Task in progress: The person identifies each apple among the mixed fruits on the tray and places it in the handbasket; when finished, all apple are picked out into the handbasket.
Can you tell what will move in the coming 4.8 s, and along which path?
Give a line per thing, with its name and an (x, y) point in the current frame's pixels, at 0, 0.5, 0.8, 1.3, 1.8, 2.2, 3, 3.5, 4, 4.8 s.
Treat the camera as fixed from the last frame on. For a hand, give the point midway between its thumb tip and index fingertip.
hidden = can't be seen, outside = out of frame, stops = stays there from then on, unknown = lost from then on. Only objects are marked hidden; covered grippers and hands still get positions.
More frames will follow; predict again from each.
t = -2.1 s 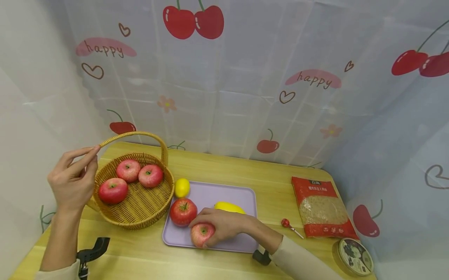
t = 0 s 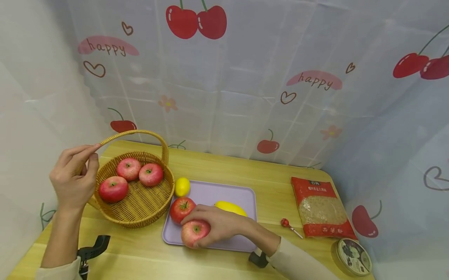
pinkish red apple: (196, 233) (192, 232) (190, 231) (181, 228) (169, 224) (161, 214) (146, 204) (138, 205) (131, 207) (130, 210)
right hand: (189, 236) (185, 234) (184, 233) (174, 230) (162, 227) (155, 216) (140, 203) (133, 203) (126, 205) (125, 208)

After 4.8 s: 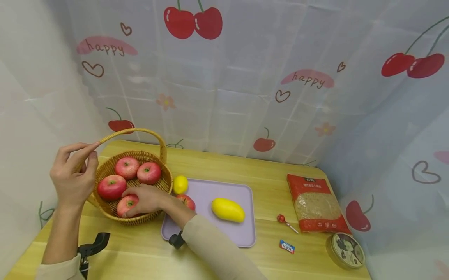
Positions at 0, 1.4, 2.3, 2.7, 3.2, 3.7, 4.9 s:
right hand: (124, 206) (128, 199) (129, 199) (129, 199) (129, 196) (137, 191) (179, 205)

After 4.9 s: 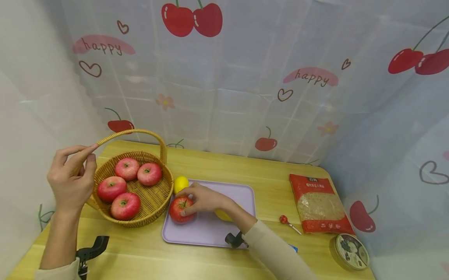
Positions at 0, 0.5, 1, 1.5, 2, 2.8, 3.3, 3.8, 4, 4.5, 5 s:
deep red apple: (182, 209) (182, 209) (182, 209) (182, 210) (182, 209) (183, 208) (184, 206) (187, 196) (188, 188) (179, 180) (165, 182)
right hand: (180, 206) (178, 207) (176, 207) (176, 207) (176, 207) (176, 206) (177, 203) (181, 194) (182, 186) (172, 176) (158, 180)

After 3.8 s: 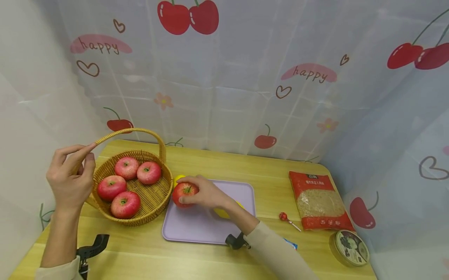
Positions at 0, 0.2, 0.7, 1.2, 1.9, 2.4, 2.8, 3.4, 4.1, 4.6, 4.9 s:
deep red apple: (185, 194) (187, 186) (177, 178) (163, 180) (152, 189) (147, 192) (145, 194) (148, 196) (150, 196) stops
right hand: (180, 192) (181, 184) (171, 174) (156, 179) (145, 185) (141, 189) (139, 191) (140, 196) (144, 197) (146, 194) (146, 194)

